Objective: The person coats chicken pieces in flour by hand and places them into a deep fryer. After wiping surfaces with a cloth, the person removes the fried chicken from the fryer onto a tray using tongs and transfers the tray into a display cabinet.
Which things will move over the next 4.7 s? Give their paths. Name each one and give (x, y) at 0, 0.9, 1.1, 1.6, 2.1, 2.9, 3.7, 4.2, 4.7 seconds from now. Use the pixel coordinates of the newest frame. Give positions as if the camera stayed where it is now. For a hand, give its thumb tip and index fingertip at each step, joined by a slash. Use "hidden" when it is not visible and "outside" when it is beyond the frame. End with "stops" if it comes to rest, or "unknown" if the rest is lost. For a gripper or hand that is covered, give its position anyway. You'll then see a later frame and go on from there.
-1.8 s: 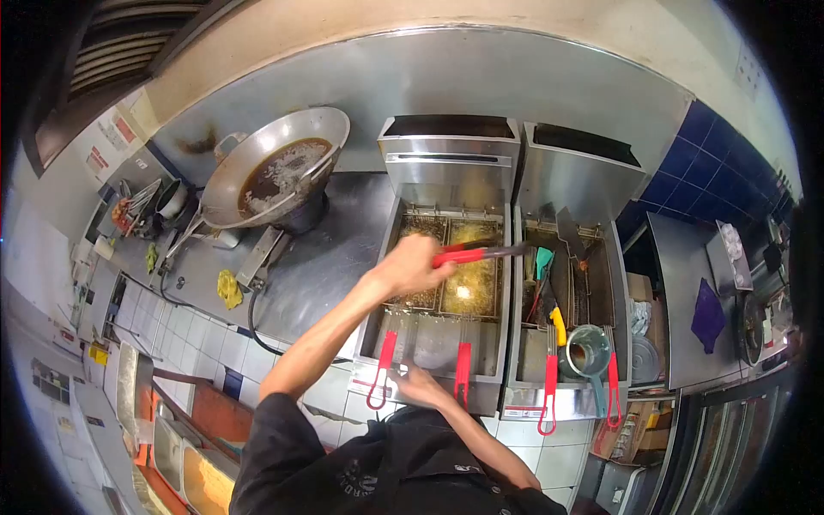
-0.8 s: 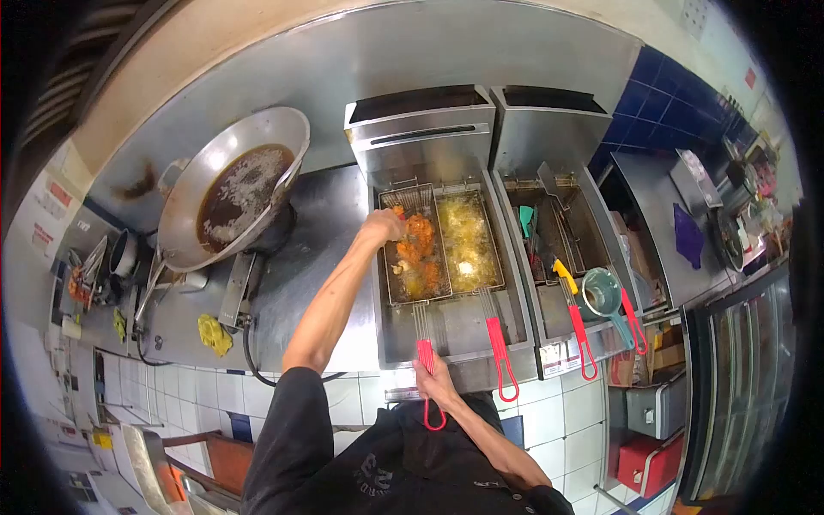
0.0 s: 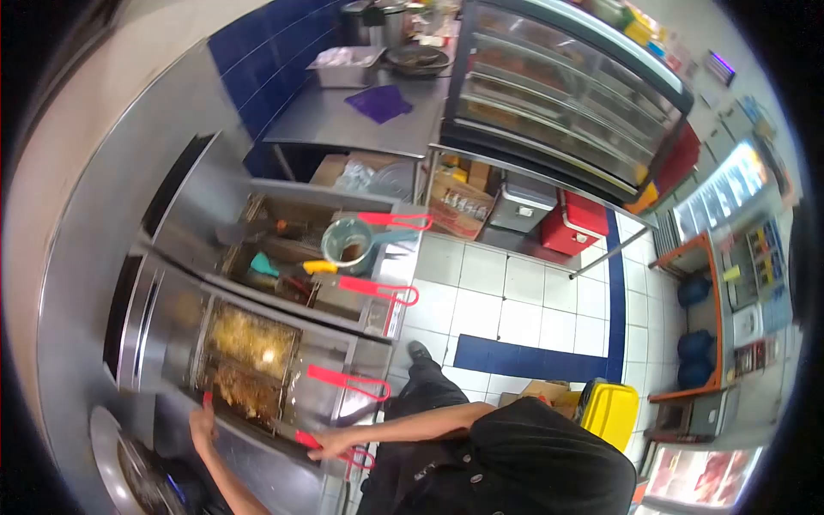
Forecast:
red-handled metal tongs: (209, 398) (241, 356) (230, 357) (213, 367) (229, 365) (210, 388) (209, 373) (222, 381) (218, 373)
sliding glass cabinet door: (521, 90) (537, 63) (558, 72) (623, 100) (611, 119) stops
metal tray with fried crumbs: hidden (518, 73) (518, 73) (518, 73) (513, 64) (528, 84) (324, 234) (303, 233) (297, 242)
left hand: (207, 394)/(212, 419) (256, 355)/(253, 349) (242, 339)/(240, 335) (224, 382)/(221, 373) (235, 377)/(247, 368) (224, 404)/(239, 399) (227, 394)/(244, 388) (243, 399)/(262, 395) (236, 397)/(255, 395)
right hand: (312, 456)/(309, 441) (470, 61)/(477, 54) (499, 68)/(504, 62) (582, 100)/(583, 110) (540, 79)/(529, 81) (568, 104)/(563, 107) (371, 202)/(373, 198) (337, 209)/(337, 205) (332, 219)/(340, 223)

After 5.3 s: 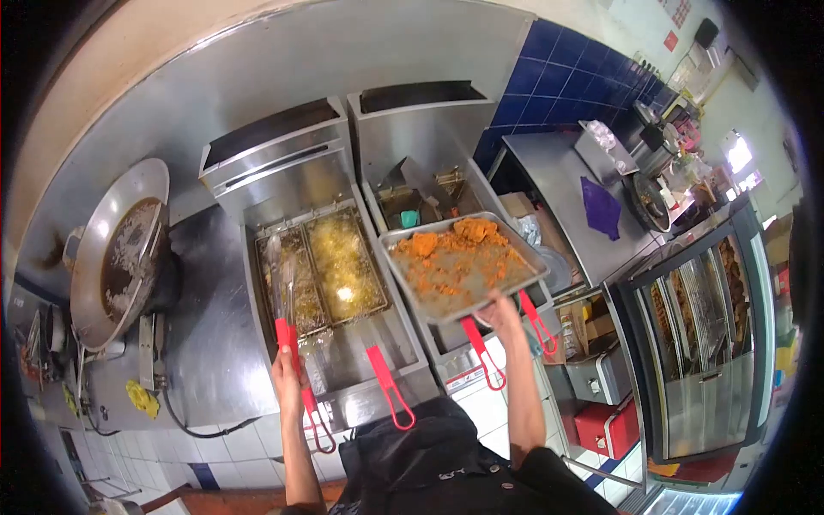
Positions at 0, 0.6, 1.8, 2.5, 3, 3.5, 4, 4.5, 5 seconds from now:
red-handled metal tongs: (283, 309) (347, 283) (353, 226) (272, 302) (329, 297) (384, 239) (325, 333) (264, 447) (263, 449)
metal tray with fried crumbs: (463, 265) (471, 264) (466, 234) (406, 294) (453, 282) (474, 251) (456, 302) (390, 340) (383, 339)
teal plastic dipper: (493, 304) (493, 304) (530, 303) (509, 225) (490, 238) stops
left hand: (283, 346)/(298, 358) (346, 324)/(353, 330) (403, 274)/(392, 271) (338, 353)/(313, 334) (393, 338)/(375, 333) (422, 283)/(416, 279) (412, 377)/(370, 368) (365, 451)/(329, 442) (351, 450)/(322, 444)
right hand: (490, 288)/(483, 287) (513, 286)/(516, 301) (553, 351)/(555, 340) (519, 250)/(521, 253) (530, 263)/(529, 267) (551, 255)/(548, 261) (496, 186)/(492, 197) (434, 212)/(432, 210) (432, 208)/(438, 201)

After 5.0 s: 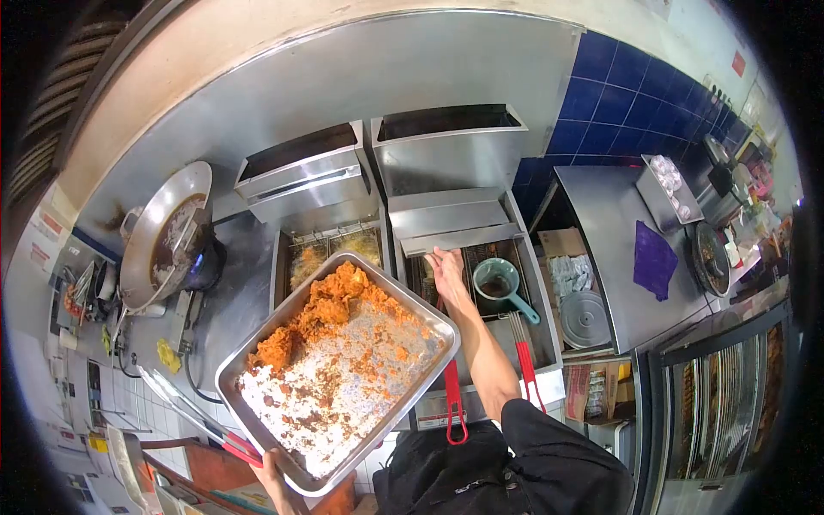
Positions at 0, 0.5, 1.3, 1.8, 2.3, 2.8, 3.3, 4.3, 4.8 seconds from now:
red-handled metal tongs: (202, 420) (198, 394) (286, 288) (350, 258) (248, 337) (261, 278) (258, 270) (255, 298) (370, 281)
wire fryer basket with red handle: (306, 264) (306, 264) (306, 264) (306, 264) (306, 264) (306, 264) (239, 312) (279, 334) (251, 316)
metal tray with fried crumbs: (337, 371) (343, 363) (416, 302) (431, 285) (448, 275) stops
flat steel cover strip: (453, 224) (433, 249) (429, 235) (427, 225) hidden hidden hidden hidden hidden
fried chicken piece: hidden hidden hidden hidden hidden hidden (289, 274) (282, 286) (419, 278)
left hand: (267, 450)/(252, 436) (260, 436)/(249, 419) (329, 339)/(320, 320) (350, 302)/(336, 296) (249, 351)/(235, 357) (259, 286)/(251, 282) (254, 278)/(251, 275) (247, 318)/(241, 329) (363, 295)/(352, 294)
right hand: (434, 248)/(445, 241) (412, 285)/(412, 282) (527, 269)/(503, 279) (512, 271)/(516, 276) (444, 390)/(443, 391) (264, 401)/(269, 406) (273, 404)/(281, 407) (276, 406)/(286, 404) (279, 397)/(280, 396)

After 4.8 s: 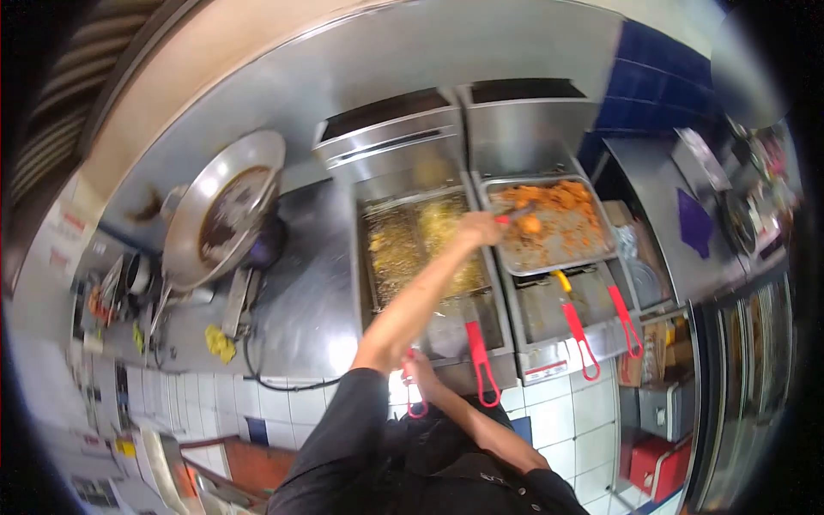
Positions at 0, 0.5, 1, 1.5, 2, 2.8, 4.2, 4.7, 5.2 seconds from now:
red-handled metal tongs: (510, 215) (353, 268) (379, 247) (391, 244) (368, 241) (459, 226) (367, 239) (355, 246) (491, 241)
fried chicken piece: hidden hidden (386, 232) (396, 233) (402, 245) (542, 239) stops
fried chicken piece: hidden hidden hidden hidden hidden hidden (394, 241) (391, 236) (524, 251)
left hand: (507, 227)/(488, 232) (350, 276)/(334, 279) (378, 247)/(369, 243) (391, 250)/(377, 258) (358, 246)/(331, 263) (444, 239)/(417, 255) (360, 246)/(338, 254) (339, 263)/(326, 279) (474, 247)/(443, 256)
right hand: (400, 356)/(398, 355) (391, 362)/(397, 361) (393, 366)/(400, 359) (389, 363)/(397, 356) (390, 355)/(398, 354) (393, 349)/(400, 351) (379, 350)/(386, 352) (386, 353)/(396, 353) (394, 354)/(401, 353)

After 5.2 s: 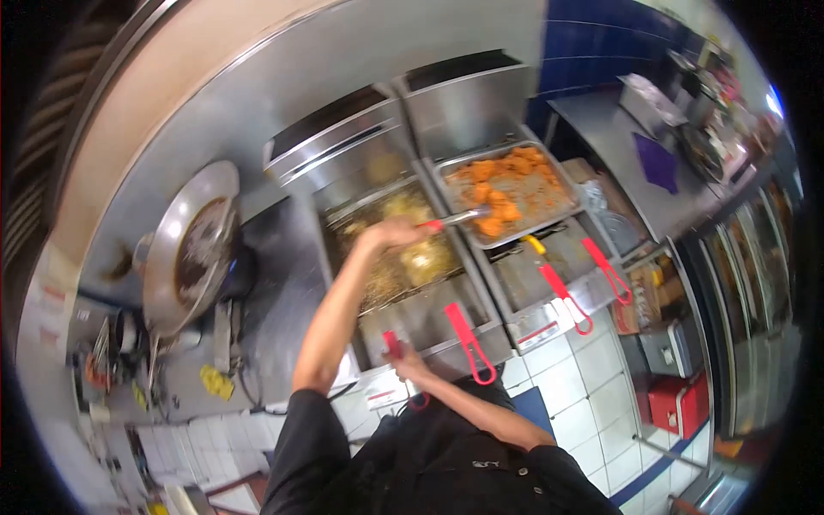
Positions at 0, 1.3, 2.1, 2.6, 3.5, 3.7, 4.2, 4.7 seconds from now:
red-handled metal tongs: (451, 220) (343, 277) (331, 257) (435, 185) (347, 270) (342, 260) (332, 255) (487, 168)
wire fryer basket with red handle: (371, 264) (357, 260) (372, 260) (365, 256) (343, 262) (351, 259) (364, 261) (369, 245)
fried chicken piece: hidden (379, 272) (370, 235) (476, 173) (460, 181) stops
fried chicken piece: hidden hidden hidden hidden (367, 265) (368, 258) (356, 245) (494, 172)
left hand: (435, 230)/(407, 246) (332, 293)/(319, 303) (313, 282)/(307, 300) (432, 194)/(407, 207) (347, 266)/(334, 281) (338, 273)/(326, 286) (328, 274)/(315, 294) (477, 178)/(456, 199)
right hand: (382, 353)/(390, 350) (375, 355)/(381, 353) (383, 356)/(391, 352) (379, 350)/(385, 348) (371, 366)/(380, 364) (377, 358)/(384, 356) (380, 357)/(388, 356) (385, 358)/(391, 355)

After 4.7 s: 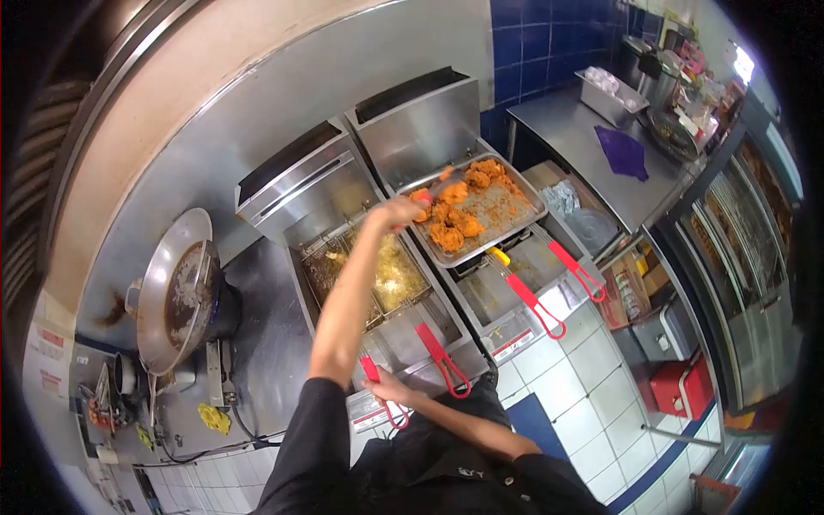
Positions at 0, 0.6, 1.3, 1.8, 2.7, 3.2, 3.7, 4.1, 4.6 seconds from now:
red-handled metal tongs: (435, 189) (303, 278) (314, 289) (314, 317) (309, 321) (320, 324) (363, 229) (665, 113) hidden
fried chicken piece: (452, 191) (474, 191) (474, 191) (474, 191) (474, 191) (474, 191) (474, 191) hidden hidden
small pale fried scrap: (307, 265) (307, 265) (307, 265) (307, 265) (321, 296) (327, 293) (376, 179) (663, 96) hidden
left hand: (427, 200)/(409, 224) (300, 291)/(291, 304) (307, 299)/(302, 313) (312, 322)/(290, 335) (299, 336)/(287, 343) (311, 344)/(299, 347) (349, 264)/(355, 283) (660, 115)/(658, 131) (666, 139)/(658, 143)
right hand: (362, 382)/(368, 379) (360, 387)/(367, 381) (355, 381)/(363, 378) (363, 382)/(367, 376) (358, 380)/(366, 378) (366, 386)/(375, 375) (590, 362)/(585, 358) (633, 428)/(628, 433) (641, 411)/(636, 416)

